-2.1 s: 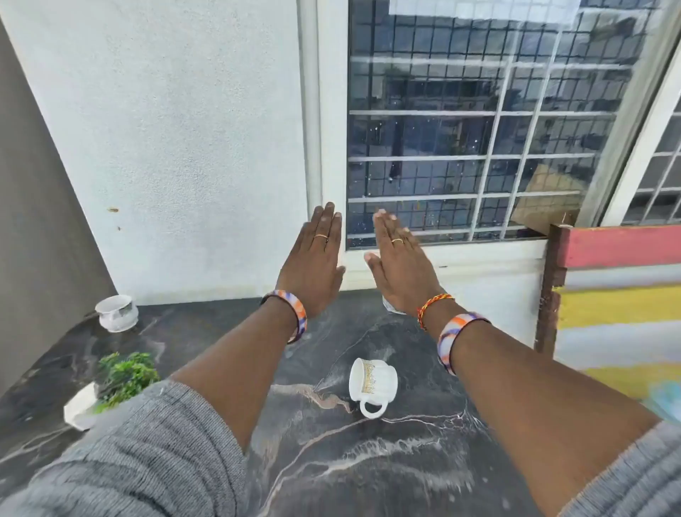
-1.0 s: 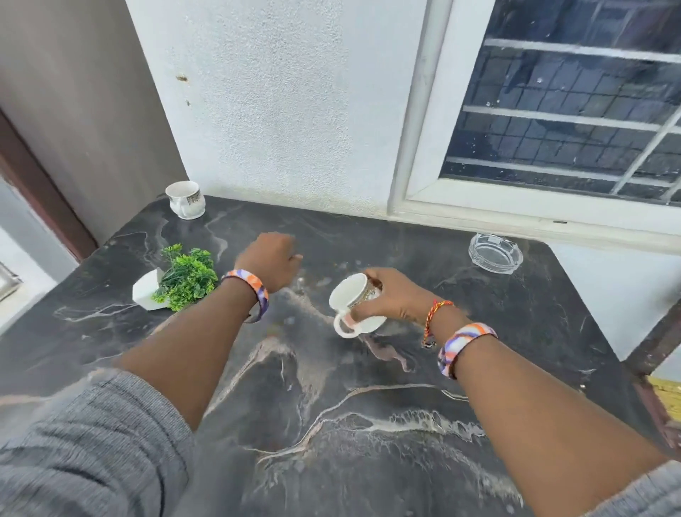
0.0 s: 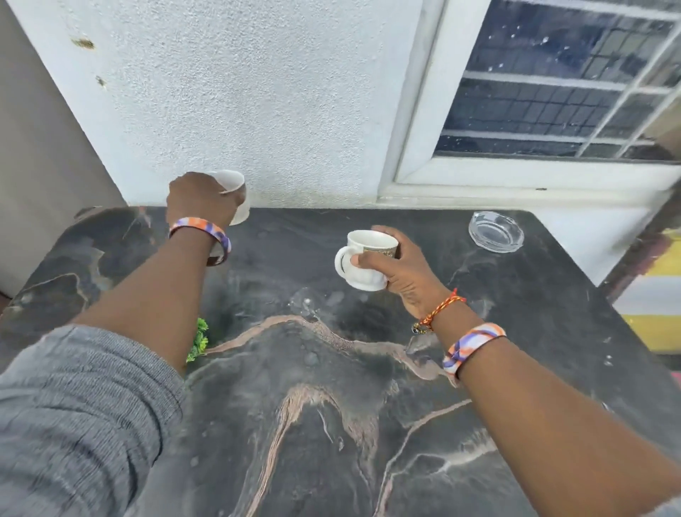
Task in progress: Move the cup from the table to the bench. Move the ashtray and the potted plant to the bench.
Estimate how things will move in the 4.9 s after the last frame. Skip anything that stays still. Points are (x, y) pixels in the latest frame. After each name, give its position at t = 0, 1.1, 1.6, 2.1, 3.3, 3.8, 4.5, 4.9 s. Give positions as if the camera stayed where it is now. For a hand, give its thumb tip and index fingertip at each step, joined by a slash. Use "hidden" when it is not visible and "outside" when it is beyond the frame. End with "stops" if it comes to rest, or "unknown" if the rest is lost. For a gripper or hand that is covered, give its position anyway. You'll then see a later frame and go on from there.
white cup with gold pattern: (368, 259) outside outside outside outside stops
white cup with gold pattern: (228, 196) outside outside outside outside stops
left hand: (244, 185)/(216, 197) outside outside outside outside outside outside outside
right hand: (351, 260)/(366, 232) outside outside outside outside outside outside outside

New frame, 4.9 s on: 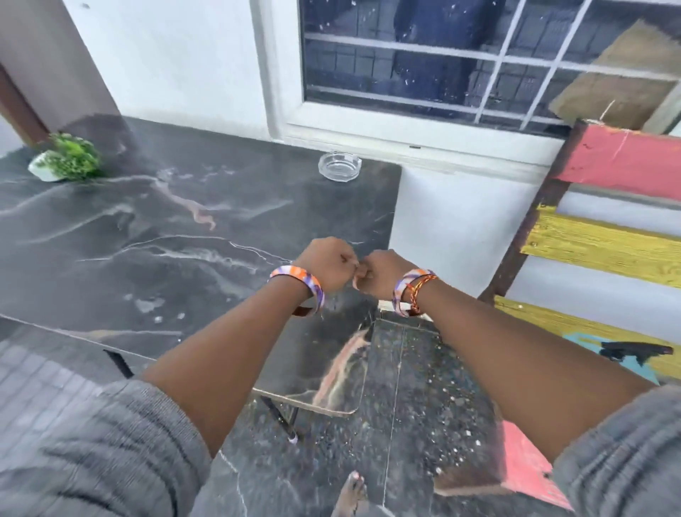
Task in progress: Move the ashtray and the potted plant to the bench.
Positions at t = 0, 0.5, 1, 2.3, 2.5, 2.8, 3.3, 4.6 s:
clear glass ashtray: (339, 166) (339, 166) (325, 165) (201, 172) (241, 187) (375, 261) (672, 479) outside
small green plant in white pot: (66, 159) (66, 159) (66, 159) (113, 151) (180, 148) (326, 190) (624, 367) outside
left hand: (348, 260)/(356, 264) (321, 167)/(319, 170) (294, 141)/(299, 149) (92, 168)/(84, 149) (156, 166)/(154, 146) (308, 219)/(306, 196) (594, 400)/(584, 376) outside
right hand: (358, 276)/(367, 289) (351, 168)/(366, 173) (332, 164)/(334, 173) (210, 178)/(213, 187) (254, 196)/(249, 205) (398, 275)/(389, 284) outside outside

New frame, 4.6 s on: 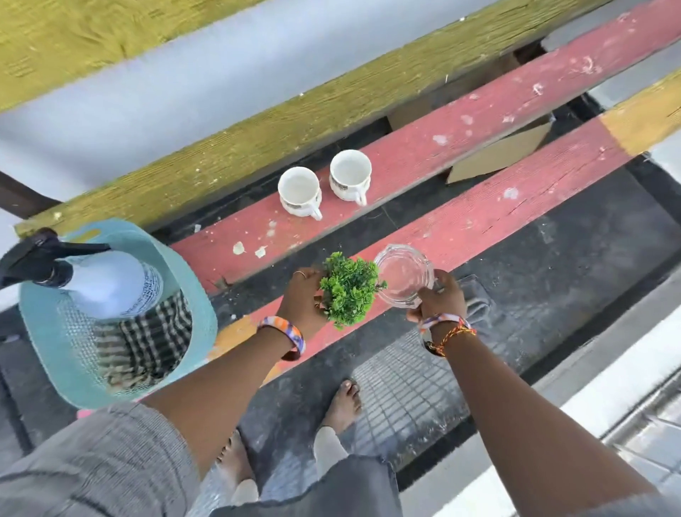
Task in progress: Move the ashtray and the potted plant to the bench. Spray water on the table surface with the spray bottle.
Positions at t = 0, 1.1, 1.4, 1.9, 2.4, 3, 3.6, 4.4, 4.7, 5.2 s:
white spray bottle with black trigger: (101, 280) (101, 280) (101, 275) (17, 292) hidden hidden hidden hidden hidden hidden
left hand: (324, 303)/(321, 273) (64, 240)/(93, 213) outside outside outside unknown
right hand: (423, 293)/(423, 275) (185, 274)/(208, 221) (42, 290)/(113, 232) outside/(14, 217) unknown

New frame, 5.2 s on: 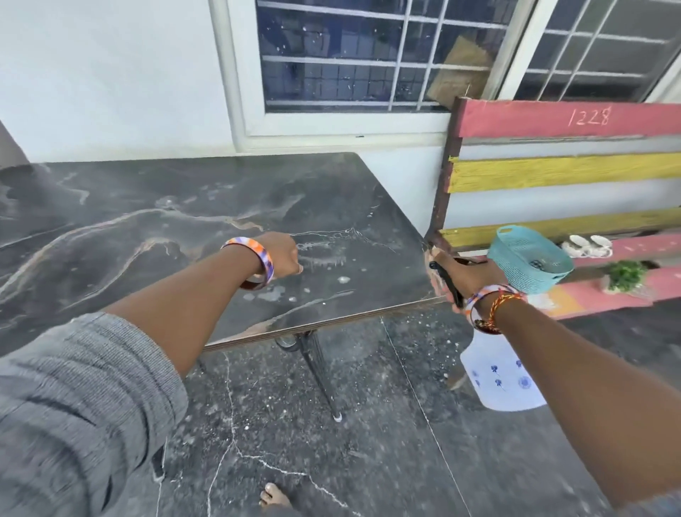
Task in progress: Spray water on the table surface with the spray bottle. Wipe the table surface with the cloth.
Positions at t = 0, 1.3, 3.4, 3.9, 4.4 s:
white spray bottle with black trigger: (495, 354) (261, 192) (522, 221) (530, 228) (530, 228)
left hand: (299, 263)/(281, 273) (165, 178)/(156, 187) (501, 239)/(493, 242) (476, 272)/(466, 275) (494, 251)/(485, 256)
right hand: (428, 246)/(448, 260) (241, 114)/(247, 146) (520, 227)/(537, 219) (527, 254)/(538, 249) (537, 267)/(537, 277)

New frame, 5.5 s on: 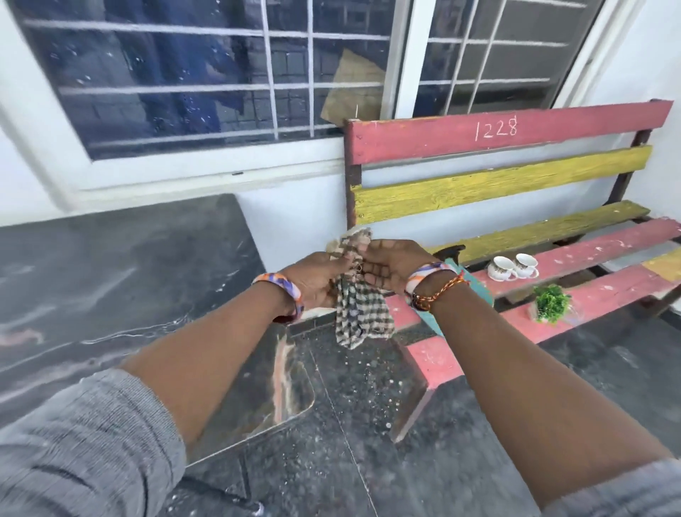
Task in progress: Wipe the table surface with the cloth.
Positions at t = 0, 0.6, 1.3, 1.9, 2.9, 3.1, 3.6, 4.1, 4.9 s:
black and white checkered cloth: (360, 293) (153, 240) (46, 209) outside (65, 188) (32, 125) (116, 293) (61, 312) (113, 242)
left hand: (356, 258)/(366, 271) (140, 205)/(156, 212) outside/(11, 219) outside outside/(16, 126) outside (26, 286)/(34, 287) outside (75, 252)/(75, 265)
right hand: (358, 252)/(362, 250) (179, 199)/(181, 199) (65, 137)/(18, 126) (79, 180)/(71, 165) (53, 101)/(105, 105) (75, 101)/(55, 82) (129, 254)/(138, 245) (12, 310)/(12, 289) (85, 237)/(78, 226)

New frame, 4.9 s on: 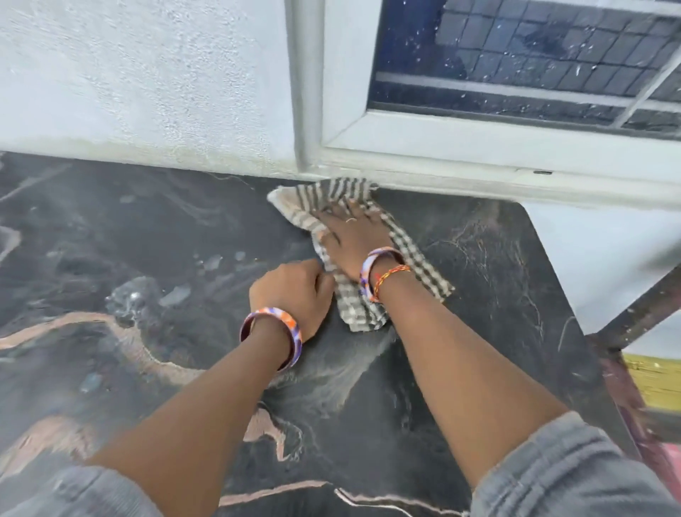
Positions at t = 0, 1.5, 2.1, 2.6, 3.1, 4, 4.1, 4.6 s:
black and white checkered cloth: (360, 250) (499, 241) (500, 276) (389, 226) (529, 351) (305, 434) (307, 444) outside
left hand: (323, 264)/(314, 278) (317, 268)/(306, 288) (320, 267)/(309, 285) (320, 269)/(308, 287) (325, 272)/(313, 294) (243, 323)/(283, 296) (271, 325)/(308, 310) (397, 448)/(441, 467)
right hand: (327, 230)/(317, 204) (512, 218)/(521, 208) (481, 250)/(495, 230) (384, 203)/(383, 181) (573, 317)/(577, 322) (259, 384)/(270, 335) (274, 391)/(285, 342) outside

